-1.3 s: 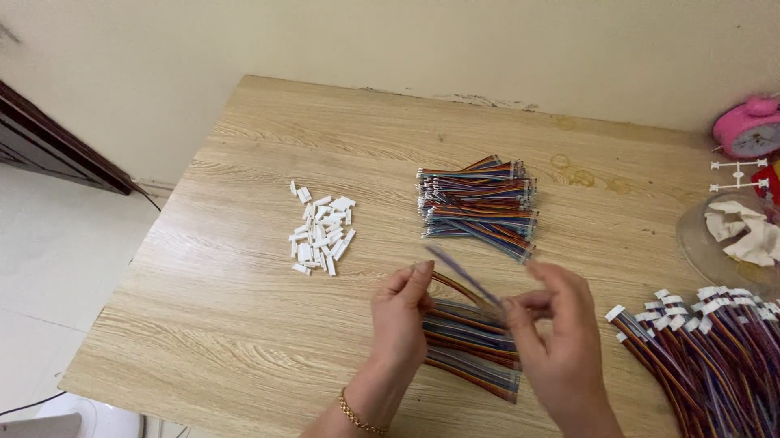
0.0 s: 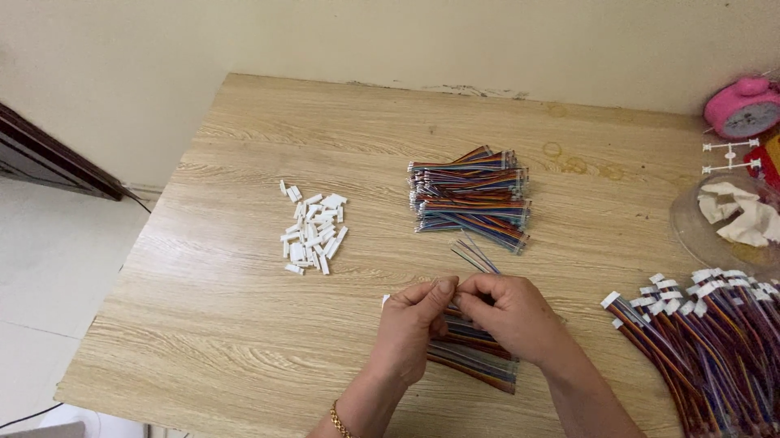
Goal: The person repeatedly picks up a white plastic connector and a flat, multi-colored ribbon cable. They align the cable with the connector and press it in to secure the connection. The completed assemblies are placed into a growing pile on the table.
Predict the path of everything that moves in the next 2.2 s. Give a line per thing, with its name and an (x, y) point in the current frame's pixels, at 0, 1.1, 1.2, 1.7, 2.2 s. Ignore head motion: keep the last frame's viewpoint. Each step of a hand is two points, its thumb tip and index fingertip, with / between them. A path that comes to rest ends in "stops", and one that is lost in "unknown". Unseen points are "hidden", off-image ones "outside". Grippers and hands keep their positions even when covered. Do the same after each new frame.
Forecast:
multi-colored ribbon cable: (480, 270) (479, 267) (481, 266) (489, 267) (496, 266)
left hand: (446, 282)/(455, 292) (435, 285)/(438, 289) (437, 285)/(439, 290) (426, 291)/(426, 291) (329, 265)/(317, 268)

